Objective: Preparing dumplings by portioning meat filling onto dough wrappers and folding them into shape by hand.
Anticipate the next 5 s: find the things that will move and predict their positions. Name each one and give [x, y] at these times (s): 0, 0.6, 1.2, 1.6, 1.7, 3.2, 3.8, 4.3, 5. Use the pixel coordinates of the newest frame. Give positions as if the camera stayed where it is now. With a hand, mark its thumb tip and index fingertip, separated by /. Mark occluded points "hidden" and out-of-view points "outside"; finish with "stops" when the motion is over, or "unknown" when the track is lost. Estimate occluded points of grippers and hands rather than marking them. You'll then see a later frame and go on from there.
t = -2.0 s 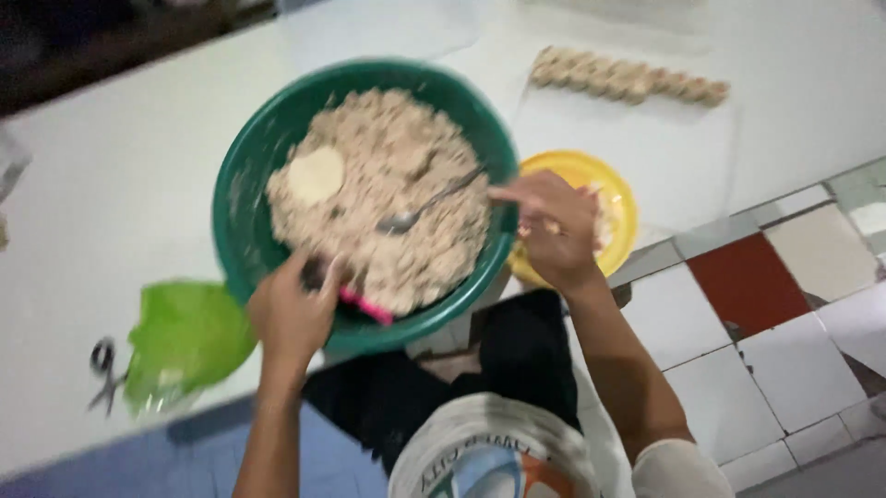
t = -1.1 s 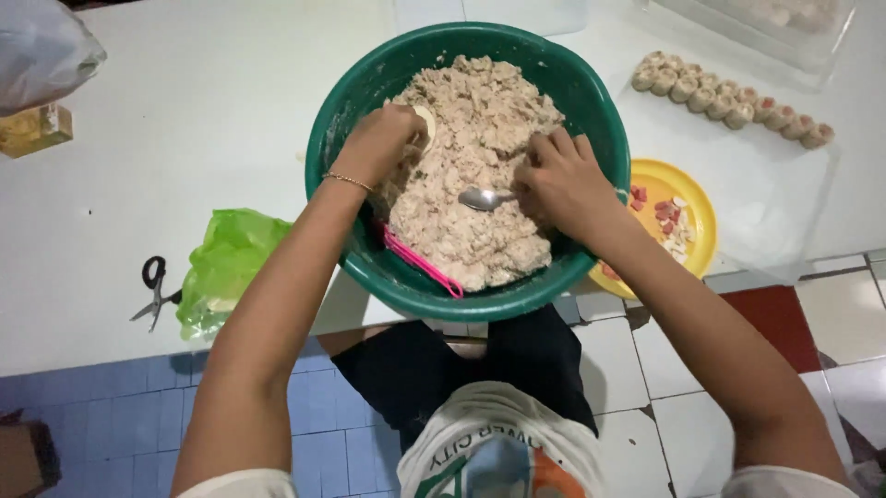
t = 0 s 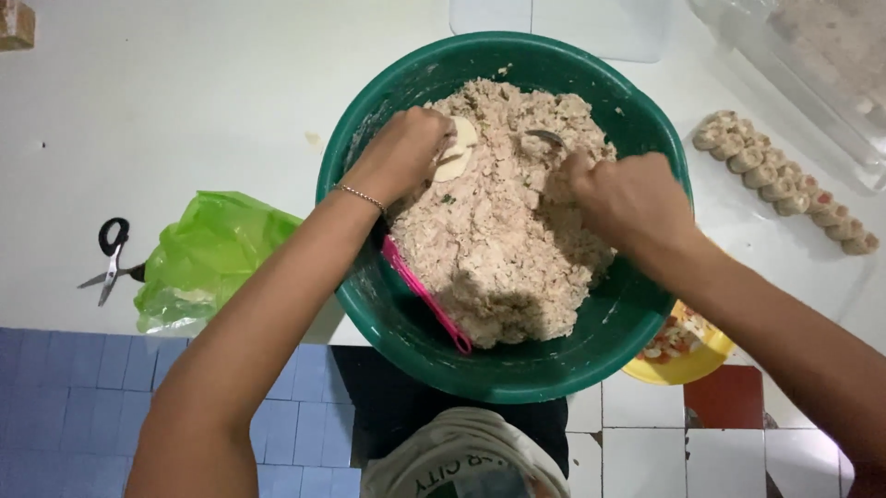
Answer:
metal spoon: [565, 148] [592, 156] [556, 237] [577, 238] [588, 214] [545, 225] [586, 250] [572, 256] [623, 185]
dumpling wrapper with filling: [457, 141] [458, 140] [453, 116] [451, 98] [443, 89] [471, 168] [535, 219] [514, 223] [547, 234]
left hand: [444, 155]/[433, 156] [443, 164]/[440, 161] [430, 117]/[427, 123] [417, 77]/[428, 88] [398, 60]/[414, 71] [462, 166]/[474, 190] [495, 202]/[519, 201] [464, 215]/[494, 208] [580, 300]/[564, 252]
right hand: [601, 192]/[586, 169] [647, 191]/[630, 182] [595, 251]/[602, 253] [596, 245]/[578, 253] [613, 227]/[586, 234] [556, 235]/[551, 239] [598, 261]/[604, 282] [590, 279]/[620, 327] [572, 246]/[553, 218]

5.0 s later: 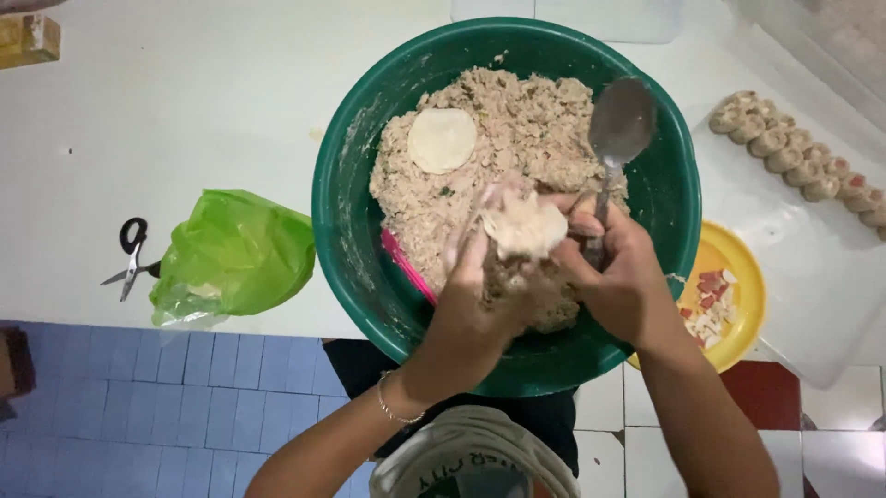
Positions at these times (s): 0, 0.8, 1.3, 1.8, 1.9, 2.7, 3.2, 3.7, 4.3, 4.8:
metal spoon: [609, 173] [620, 221] [543, 245] [534, 237] [555, 223] [558, 223] [538, 274] [602, 259] [552, 244] [577, 238]
dumpling wrapper with filling: [523, 225] [459, 194] [443, 222] [454, 222] [467, 210] [471, 210] [469, 234] [461, 231] [474, 227] [483, 207]
left hand: [550, 292]/[547, 244] [464, 211]/[488, 168] [471, 201]/[480, 205] [506, 253]/[496, 216] [508, 251]/[498, 173] [520, 248]/[505, 192] [449, 233]/[474, 240] [483, 257]/[482, 215] [509, 242]/[503, 221] [463, 226]/[491, 200]
right hand: [562, 239]/[542, 210] [621, 255]/[612, 308] [571, 271]/[560, 269] [556, 260]/[549, 244] [578, 243]/[570, 237] [576, 246]/[574, 233] [558, 294]/[532, 297] [609, 265]/[620, 267] [576, 256]/[573, 278] [602, 253]/[591, 272]

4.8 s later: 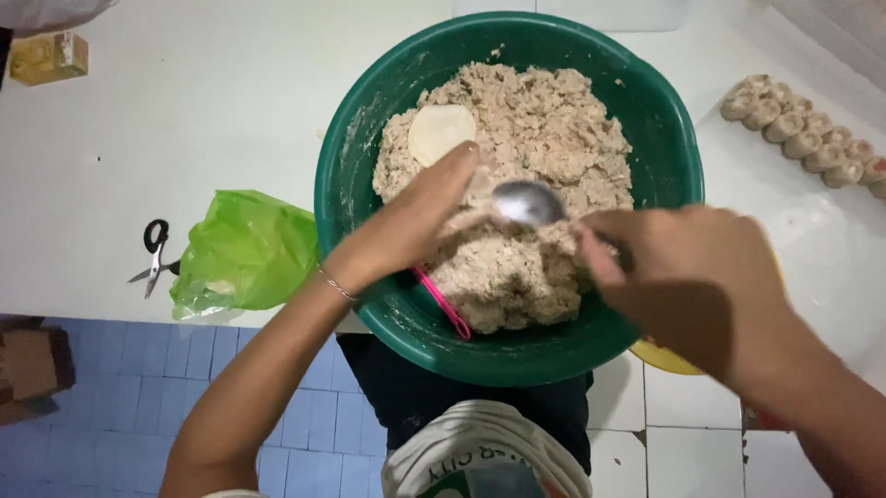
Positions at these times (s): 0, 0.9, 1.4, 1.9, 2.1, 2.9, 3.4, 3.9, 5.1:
metal spoon: [570, 221] [553, 220] [552, 246] [599, 213] [565, 228] [544, 232] [571, 221] [553, 233] [551, 234]
dumpling wrapper with filling: [478, 194] [469, 199] [455, 205] [445, 209] [462, 208] [458, 217] [474, 200] [462, 220] [460, 211]
left hand: [460, 214]/[483, 186] [499, 233]/[494, 194] [474, 227]/[466, 203] [468, 235]/[476, 177] [457, 235]/[475, 189] [496, 247]/[490, 199] [491, 234]/[494, 188] [503, 236]/[489, 223] [491, 212]/[485, 208]
right hand: [594, 235]/[586, 255] [562, 235]/[570, 249] [571, 263]/[548, 265] [615, 242]/[647, 261] [586, 248]/[580, 249] [564, 246]/[567, 272] [587, 234]/[596, 271] [571, 253]/[571, 289] [567, 247]/[566, 270]

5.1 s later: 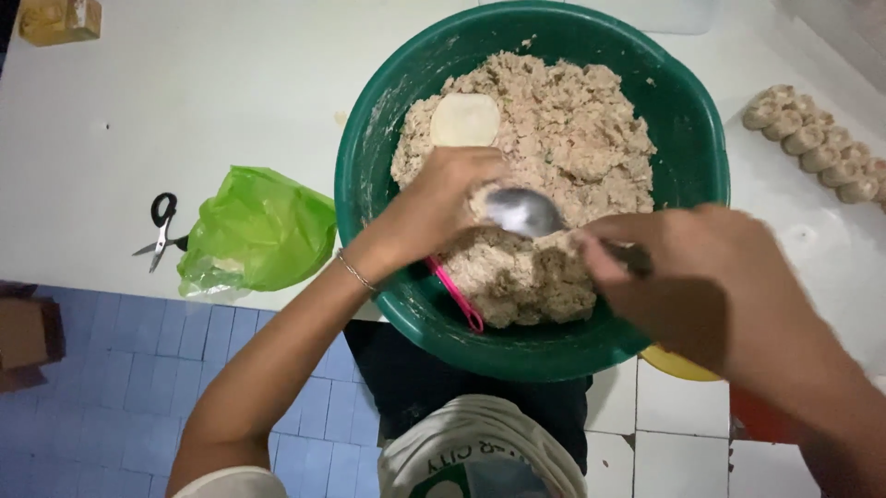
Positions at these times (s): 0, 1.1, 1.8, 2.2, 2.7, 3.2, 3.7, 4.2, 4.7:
metal spoon: [570, 232] [583, 231] [572, 203] [591, 194] stops
dumpling wrapper with filling: [483, 203] [493, 206] [476, 198] [515, 197] [489, 231] [538, 281] [444, 235] [462, 247] [462, 251]
left hand: [514, 207]/[510, 202] [523, 237]/[536, 198] [534, 243]/[517, 214] [512, 258]/[516, 115] [434, 160]/[532, 155] [551, 318]/[555, 273] [487, 247]/[469, 229] [504, 259]/[489, 247] [503, 267]/[486, 245]
right hand: [595, 245]/[589, 268] [602, 247]/[609, 272] [592, 222]/[598, 168] [499, 256]/[529, 169] [491, 256]/[484, 204] [541, 336]/[573, 261] [763, 309]/[769, 294] [734, 321]/[736, 313] [730, 314]/[730, 308]

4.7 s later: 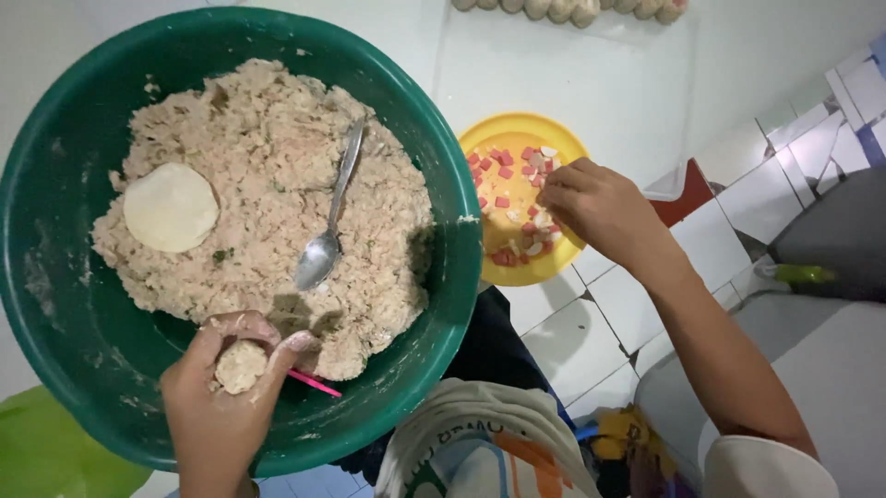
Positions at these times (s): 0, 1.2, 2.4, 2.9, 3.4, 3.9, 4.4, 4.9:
dumpling wrapper with filling: [241, 365] [281, 360] [300, 366] [297, 368] [298, 366] [297, 366] [287, 371] [302, 373]
left hand: [302, 340]/[267, 334] [338, 352]/[312, 344] [351, 361]/[329, 350] [344, 361]/[327, 344] [345, 358]/[324, 348] [347, 360]/[326, 358] [343, 362]/[315, 368] [350, 367]/[327, 365]
right hand: [548, 205]/[546, 198] [555, 193]/[544, 166] [524, 246]/[526, 227] [585, 185]/[588, 167] [550, 168]/[552, 153] [556, 186]/[555, 164] [584, 158]/[575, 143] [553, 178]/[544, 154]

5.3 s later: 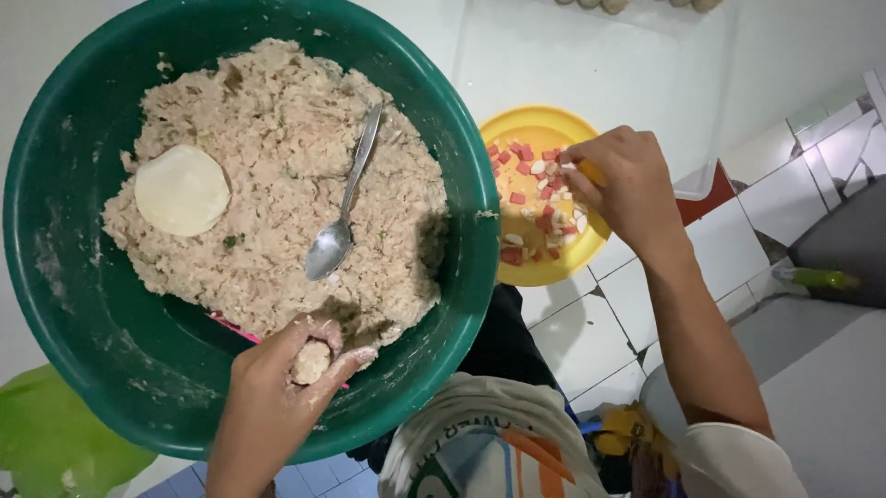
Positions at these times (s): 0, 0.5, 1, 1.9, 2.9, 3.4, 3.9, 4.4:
dumpling wrapper with filling: [310, 362] [312, 364] [315, 342] [281, 392] [251, 357] [271, 306] [317, 322] [271, 336]
small white topping piece: hidden hidden [550, 176] [300, 356] [245, 354] [269, 303] [269, 319] [270, 335]
left hand: [356, 359]/[332, 354] [360, 360]/[337, 353] [360, 341]/[330, 346] [298, 365]/[273, 414] [292, 402]/[315, 320] [324, 316]/[297, 249] [308, 306]/[319, 334] [354, 377]/[329, 321]
right hand: [560, 173]/[567, 159] [550, 169]/[535, 150] [551, 186]/[553, 162] [345, 373]/[309, 364] [368, 351]/[381, 369] [389, 336]/[428, 357] [374, 373]/[377, 400] [390, 305]/[399, 305]

